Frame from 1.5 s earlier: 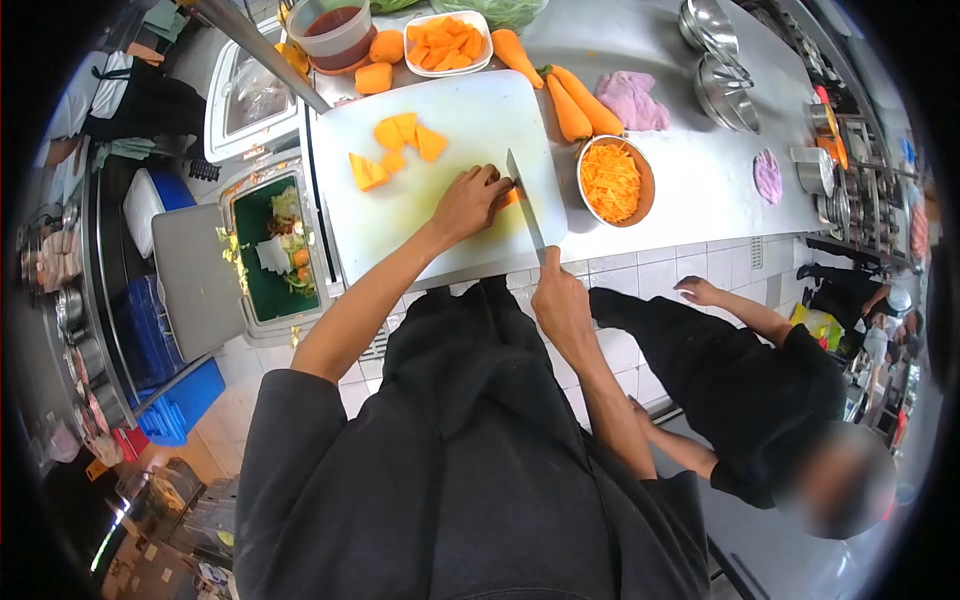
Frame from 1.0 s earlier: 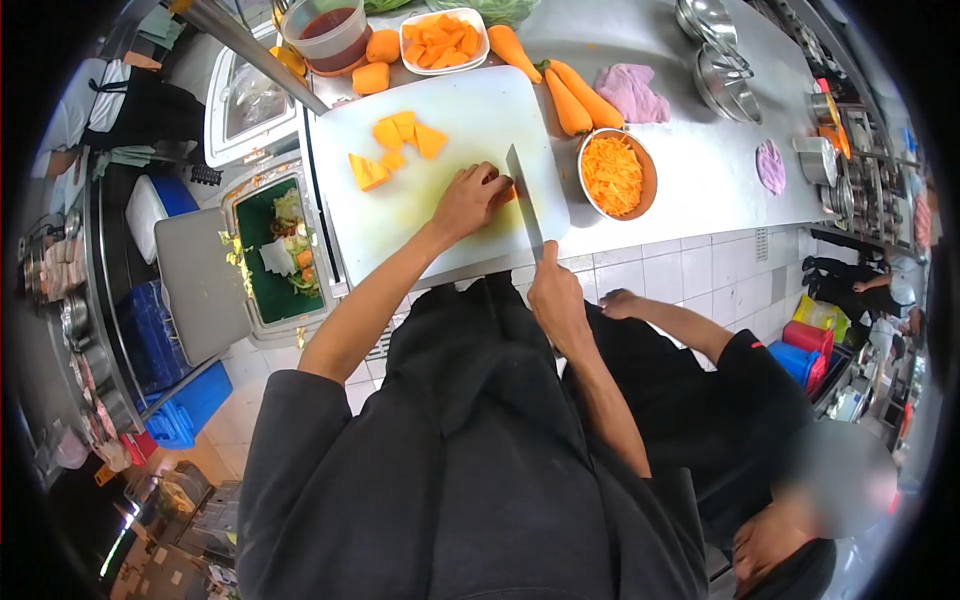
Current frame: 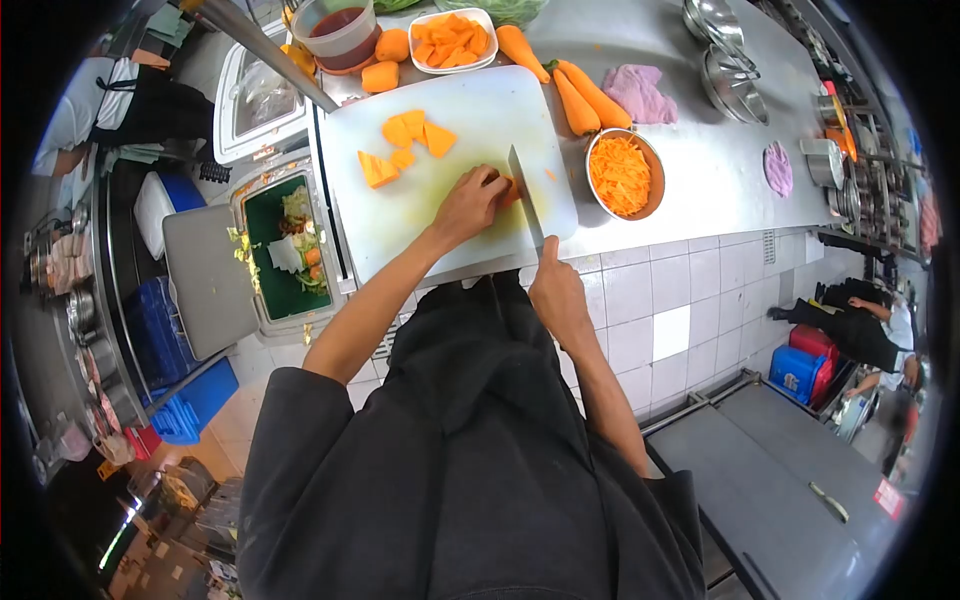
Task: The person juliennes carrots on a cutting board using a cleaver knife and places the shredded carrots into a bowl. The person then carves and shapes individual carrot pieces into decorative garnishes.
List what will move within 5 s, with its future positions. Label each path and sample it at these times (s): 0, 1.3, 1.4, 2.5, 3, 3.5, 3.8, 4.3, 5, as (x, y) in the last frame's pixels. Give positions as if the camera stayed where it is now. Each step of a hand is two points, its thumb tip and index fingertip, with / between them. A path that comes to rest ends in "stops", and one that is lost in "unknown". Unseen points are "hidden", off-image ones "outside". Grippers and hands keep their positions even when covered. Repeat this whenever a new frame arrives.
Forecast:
steel cleaver knife: (528, 202) (521, 200) (516, 203) (512, 209) (509, 211) (509, 218) (512, 223) (522, 222) (528, 202)
stack of carrot slices: (510, 190) (503, 194) (501, 190) (495, 195) (495, 198) (493, 202) (493, 205) hidden hidden
stack of carrot slices: (439, 139) (439, 139) (439, 139) (439, 139) (439, 139) (439, 139) (439, 139) (441, 139) (501, 208)
left hand: (497, 191)/(505, 181) (495, 194)/(504, 181) (493, 196)/(502, 181) (487, 193)/(496, 185) (486, 202)/(493, 193) (485, 205)/(493, 197) (484, 207)/(490, 201) (447, 148)/(443, 138) (500, 223)/(495, 190)
right hand: (546, 270)/(553, 243) (535, 261)/(544, 237) (534, 268)/(540, 245) (527, 263)/(536, 247) (522, 264)/(532, 251) (519, 272)/(532, 259) (522, 277)/(535, 264) (528, 279)/(541, 272) (539, 256)/(551, 243)

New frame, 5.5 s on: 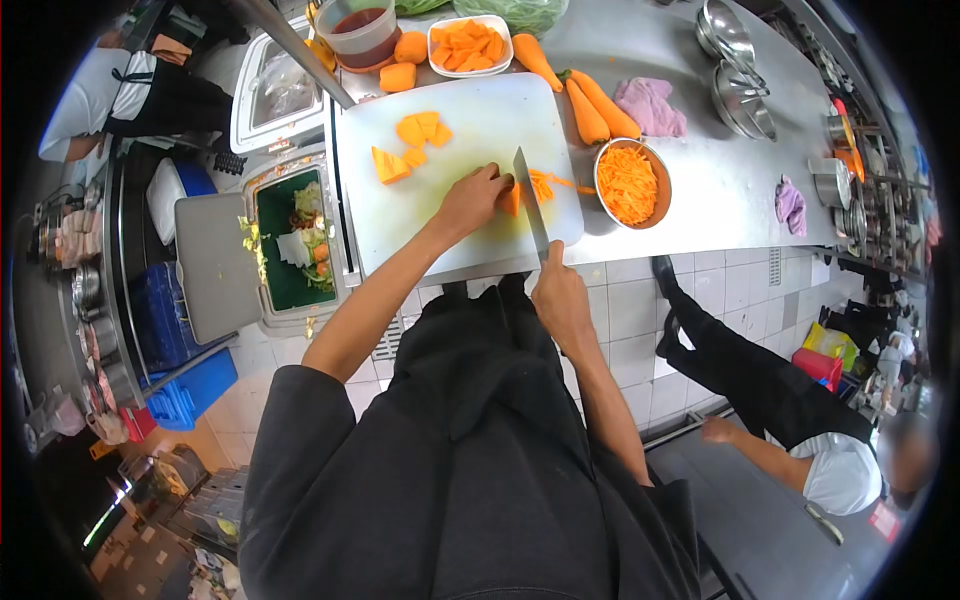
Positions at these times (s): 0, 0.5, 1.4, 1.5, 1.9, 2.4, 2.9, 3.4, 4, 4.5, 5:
steel cleaver knife: (533, 207) (524, 211) (516, 216) (516, 216) (512, 214) (504, 216) (522, 211) (525, 214) (538, 202) stops
stack of carrot slices: (510, 198) (506, 200) (503, 203) (502, 203) (498, 202) (490, 197) hidden hidden hidden hidden hidden
stack of carrot slices: (429, 127) (429, 127) (429, 127) (429, 127) (429, 127) (429, 127) (433, 129) (438, 138) (488, 183) (459, 189) (480, 195)
left hand: (494, 194)/(507, 182) (491, 198)/(505, 183) (484, 201)/(497, 188) (483, 200)/(498, 186) (479, 199)/(491, 186) (479, 196)/(485, 189) (434, 133)/(434, 117) (433, 150)/(447, 124) (474, 179)/(484, 177) (446, 194)/(436, 169) (486, 197)/(476, 178)
right hand: (548, 273)/(554, 253) (541, 272)/(547, 252) (528, 271)/(538, 260) (527, 274)/(538, 261) (525, 271)/(535, 258) (516, 270)/(528, 258) (530, 269)/(544, 256) (534, 260)/(549, 242) (547, 249)/(560, 237) stops

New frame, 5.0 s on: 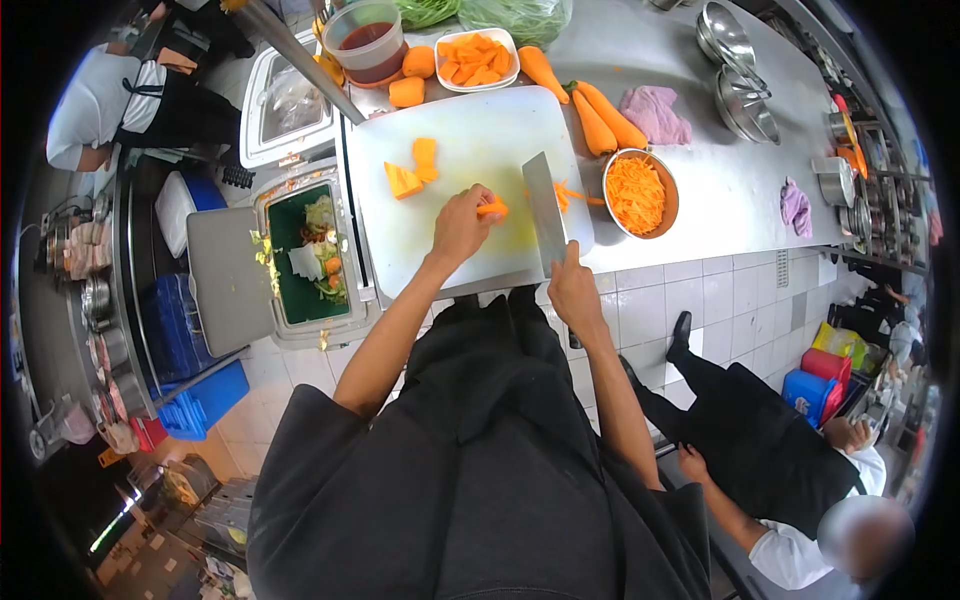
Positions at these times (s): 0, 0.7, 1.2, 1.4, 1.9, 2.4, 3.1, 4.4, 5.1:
steel cleaver knife: (546, 214) (541, 218) (539, 231) (537, 231) (535, 232) (531, 232) (525, 235) (515, 233) (510, 228)
stack of carrot slices: (492, 208) (508, 213) (513, 215) (513, 215) (512, 215) (511, 216) (509, 221) (497, 218) (494, 217)
left hand: (498, 211)/(488, 192) (502, 206)/(501, 193) (516, 209)/(513, 203) (517, 208)/(513, 201) (513, 210)/(511, 200) (504, 212)/(508, 201) (495, 214)/(504, 203) (488, 217)/(497, 208) (485, 215)/(493, 205)
right hand: (555, 263)/(568, 249) (550, 267)/(561, 257) (564, 293)/(565, 274) (560, 292)/(561, 274) (558, 295)/(560, 273) (553, 298)/(557, 274) (540, 290)/(548, 278) (528, 288)/(535, 275) (523, 282)/(532, 259)

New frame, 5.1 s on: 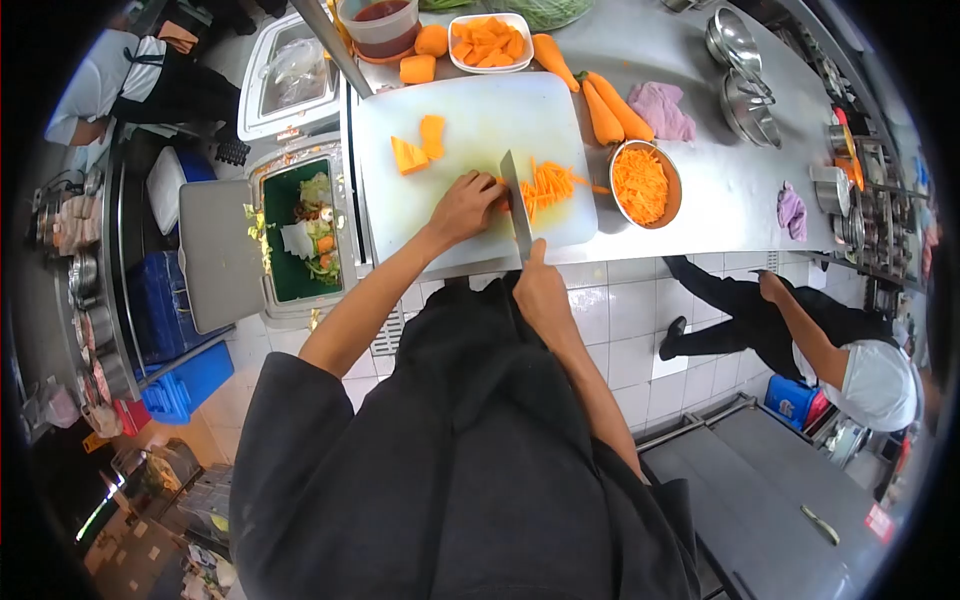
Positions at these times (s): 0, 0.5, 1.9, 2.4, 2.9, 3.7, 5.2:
steel cleaver knife: (518, 208) (513, 207) (525, 212) (548, 199) (536, 195) (523, 199) (514, 205)
stack of carrot slices: (432, 129) (432, 129) (432, 129) (470, 122) (508, 187) (503, 190) (500, 200)
left hand: (492, 195)/(501, 185) (489, 198)/(499, 186) (463, 140)/(465, 135) (474, 124)/(462, 115) (499, 195)/(499, 188) (492, 197)/(506, 180) (489, 192)/(499, 184)
right hand: (528, 264)/(538, 241) (525, 263)/(532, 247) (536, 265)/(550, 255) (556, 245)/(570, 233) (549, 251)/(559, 240) (543, 251)/(551, 239) (525, 259)/(536, 242)

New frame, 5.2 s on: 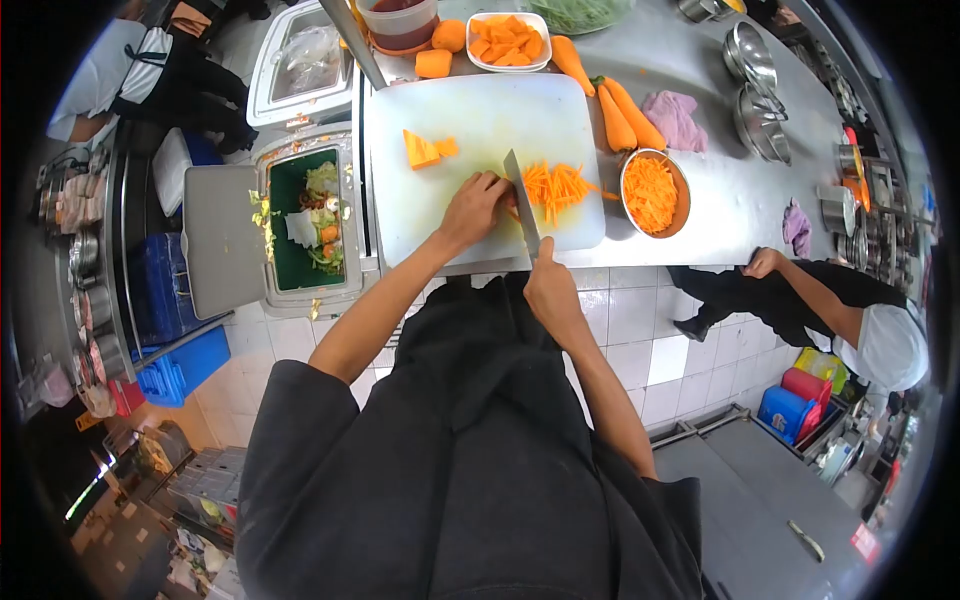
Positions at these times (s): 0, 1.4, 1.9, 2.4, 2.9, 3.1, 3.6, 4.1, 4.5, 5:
steel cleaver knife: (523, 207) (548, 197) (581, 200) (538, 215) (548, 209) (546, 208) stops
small carrot piece: (447, 147) (447, 147) (447, 147) (455, 152) (468, 166) (474, 171) (488, 187) stops
left hand: (499, 192)/(509, 185) (494, 190)/(498, 188) (519, 161)/(518, 155) (451, 155)/(447, 140) (462, 167)/(473, 152) (464, 166)/(474, 151) (477, 193)/(493, 175) (488, 208)/(479, 178) (493, 192)/(494, 177) (496, 190)/(496, 181)
right hand: (532, 261)/(544, 245) (552, 255)/(566, 241) (580, 256)/(594, 248) (552, 259)/(564, 247) (555, 257)/(568, 246) (552, 255)/(570, 237) (547, 259)/(563, 239) (546, 256)/(563, 242) (545, 256)/(562, 244) (549, 256)/(560, 251)

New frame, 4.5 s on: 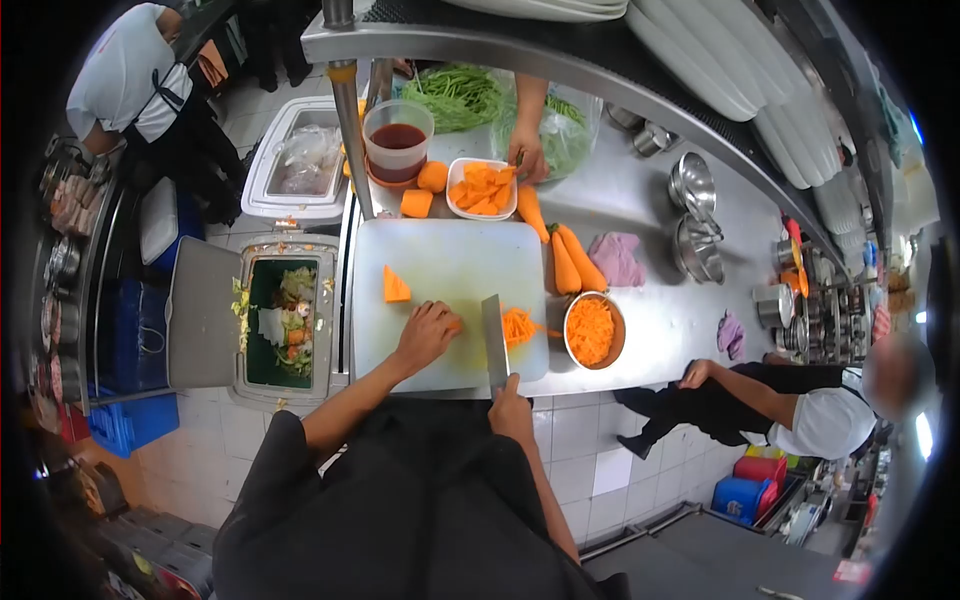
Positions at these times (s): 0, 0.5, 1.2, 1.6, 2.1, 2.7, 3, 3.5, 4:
left hand: (455, 330)/(457, 317) (457, 329)/(458, 320) (454, 326)/(455, 317) (459, 327)/(463, 317) (457, 324)/(466, 312) (461, 331)/(463, 331) (454, 330)/(462, 331) (452, 332)/(461, 333) (475, 201)/(481, 184)

